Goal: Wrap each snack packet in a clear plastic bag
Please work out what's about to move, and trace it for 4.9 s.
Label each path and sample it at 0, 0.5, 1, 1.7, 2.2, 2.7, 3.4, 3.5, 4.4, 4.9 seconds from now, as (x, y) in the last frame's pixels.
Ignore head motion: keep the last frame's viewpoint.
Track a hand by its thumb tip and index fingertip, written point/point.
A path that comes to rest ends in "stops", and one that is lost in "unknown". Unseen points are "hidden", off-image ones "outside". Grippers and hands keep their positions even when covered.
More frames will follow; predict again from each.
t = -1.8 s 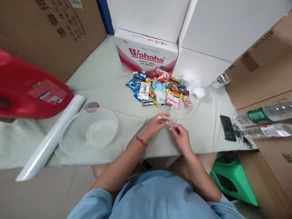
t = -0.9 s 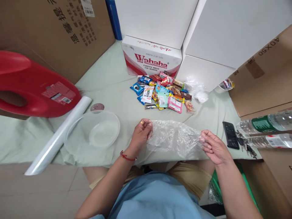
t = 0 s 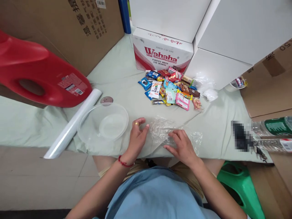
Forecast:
clear plastic wrap sheet: (171, 134) (170, 137) (175, 139) (169, 133) (170, 124) (169, 123) (171, 131) (169, 129) (179, 132) (177, 133)
left hand: (148, 125)/(144, 121) (159, 132)/(155, 133) (172, 138)/(164, 133) (159, 123)/(155, 127) (150, 124)/(145, 119) (154, 129)/(162, 129) (152, 132)/(154, 132) (149, 134)/(161, 129) (168, 131)/(170, 130) (162, 123)/(163, 116)
right hand: (165, 146)/(166, 135) (171, 139)/(170, 141) (178, 130)/(178, 133) (188, 127)/(188, 130) (199, 120)/(201, 124) (188, 128)/(184, 128) (202, 128)/(196, 128) (193, 130)/(185, 130) (157, 143)/(153, 132) (155, 154)/(151, 146)

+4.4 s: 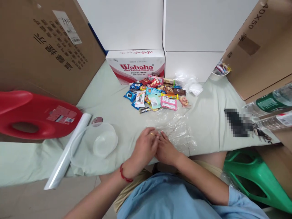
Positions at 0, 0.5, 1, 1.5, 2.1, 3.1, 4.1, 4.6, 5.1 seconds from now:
clear plastic wrap sheet: (173, 134) (171, 134) (161, 139) stops
small peach-pink snack packet: (184, 102) (184, 102) (183, 100) (171, 114) (164, 131) (164, 131) (164, 131) hidden hidden
light blue snack packet: (153, 92) (153, 92) (153, 92) (153, 92) (153, 92) hidden (175, 125) (166, 131) (162, 130)
bright pink snack packet: (169, 103) (169, 103) (169, 103) (169, 103) (171, 103) hidden (182, 104) stops
left hand: (157, 136)/(160, 134) (152, 129)/(153, 122) (157, 139)/(154, 126) (154, 139)/(152, 126) unknown
right hand: (152, 150)/(145, 140) (150, 162)/(145, 154) (181, 103)/(185, 98) (180, 117)/(177, 113) (155, 113)/(150, 107) unknown

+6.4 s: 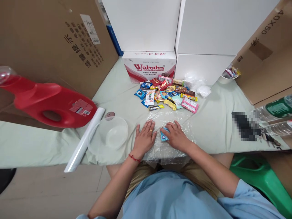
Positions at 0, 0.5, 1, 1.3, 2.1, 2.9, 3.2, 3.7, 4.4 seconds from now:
clear plastic wrap sheet: (168, 137) (168, 137) (169, 135) (168, 128) (169, 128) (170, 133) (171, 135) (174, 132) (162, 129)
light blue snack packet: (165, 134) (170, 133) (170, 133) (170, 133) (169, 131) (168, 132) (168, 133) (168, 131) (162, 128)
left hand: (155, 132)/(156, 122) (142, 142)/(154, 132) (148, 153)/(154, 149) (149, 126)/(148, 129) (165, 134)/(169, 128) (145, 129)/(147, 126) (157, 131)/(155, 132) (171, 141)/(172, 132) (159, 153)/(164, 143)
right hand: (166, 139)/(160, 130) (182, 154)/(178, 137) (189, 148)/(185, 148) (188, 129)/(187, 132) (169, 116)/(169, 113) (173, 138)/(162, 133) (170, 143)/(162, 134) (185, 132)/(184, 128) (159, 132)/(163, 128)

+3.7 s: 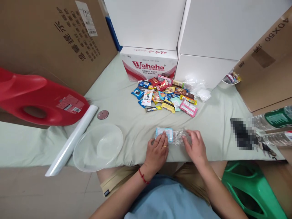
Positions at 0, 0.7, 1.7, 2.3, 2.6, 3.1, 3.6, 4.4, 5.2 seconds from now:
clear plastic wrap sheet: (171, 136) (158, 132) (179, 133) (155, 136) (162, 136) (214, 116) (214, 113) (214, 107) (214, 107)
clear plastic wrap sheet: (195, 86) (195, 86) (195, 86) (195, 86) (195, 86) (195, 86) (192, 86) (179, 134) (166, 141)
small peach-pink snack packet: hidden hidden (180, 136) (155, 137) (163, 139) (216, 118) (215, 114) (214, 108) (214, 108)
light blue snack packet: (164, 134) (158, 131) (176, 128) (153, 134) (161, 133) (212, 115) (212, 111) (213, 105) (213, 105)
clear plastic bowl: (99, 147) (99, 147) (150, 143) (159, 142) (161, 140) (217, 116) (215, 107) stops
left hand: (166, 146)/(168, 136) (153, 159)/(159, 149) (151, 161)/(155, 160) (131, 157)/(139, 153) (133, 148)/(135, 142) (135, 147)/(137, 140) (134, 146)/(136, 140) (144, 150)/(147, 151) (155, 133)/(155, 136)
right hand: (182, 137)/(181, 133) (154, 136)/(159, 132) (181, 125)/(176, 117) (156, 130)/(154, 126) (177, 130)/(178, 131) (232, 121)/(229, 124) (196, 90)/(191, 85) (184, 124)/(187, 126) (184, 130)/(185, 131)

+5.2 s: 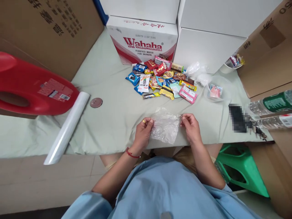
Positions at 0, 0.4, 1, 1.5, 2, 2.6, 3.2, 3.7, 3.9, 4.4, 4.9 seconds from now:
clear plastic wrap sheet: (165, 127) (164, 130) (164, 130) (166, 131) (159, 133) (155, 133) (159, 129) (163, 127) (167, 126) (160, 127) (158, 128)
left hand: (154, 119)/(154, 123) (164, 130)/(163, 132) (152, 122)/(153, 126) (136, 116)/(134, 120) (139, 124)/(139, 125) (157, 120)/(154, 121) (127, 114)/(130, 118) (150, 124)/(152, 121) (154, 131)/(153, 118) (153, 140)/(152, 124) (145, 127)/(149, 119)
right hand: (183, 117)/(184, 118) (161, 125)/(163, 128) (173, 123)/(170, 124) (195, 122)/(192, 121) (171, 125)/(173, 123) (164, 125)/(157, 126) (179, 117)/(180, 120) (181, 118)/(181, 117) (192, 120)/(192, 118) (177, 125)/(169, 122) (164, 113)/(161, 111)

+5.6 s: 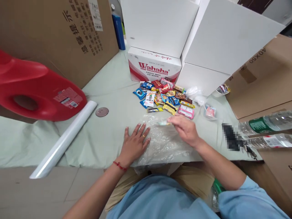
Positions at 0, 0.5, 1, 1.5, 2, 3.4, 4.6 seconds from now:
mint green snack packet: (163, 122) (162, 135) stops
blue and white snack packet: (174, 100) (174, 100) (170, 93) (164, 135) stops
left hand: (149, 138)/(152, 128) (148, 138)/(151, 128) (148, 138)/(150, 128) (148, 138)/(151, 128) (148, 138)/(150, 128) (143, 142)/(142, 140) (146, 145)/(145, 132)
right hand: (174, 123)/(166, 121) (168, 111)/(167, 110) (173, 92)/(171, 92) (161, 128)/(158, 129) (168, 129)/(169, 123) (163, 136)/(162, 126) (168, 133)/(171, 136)

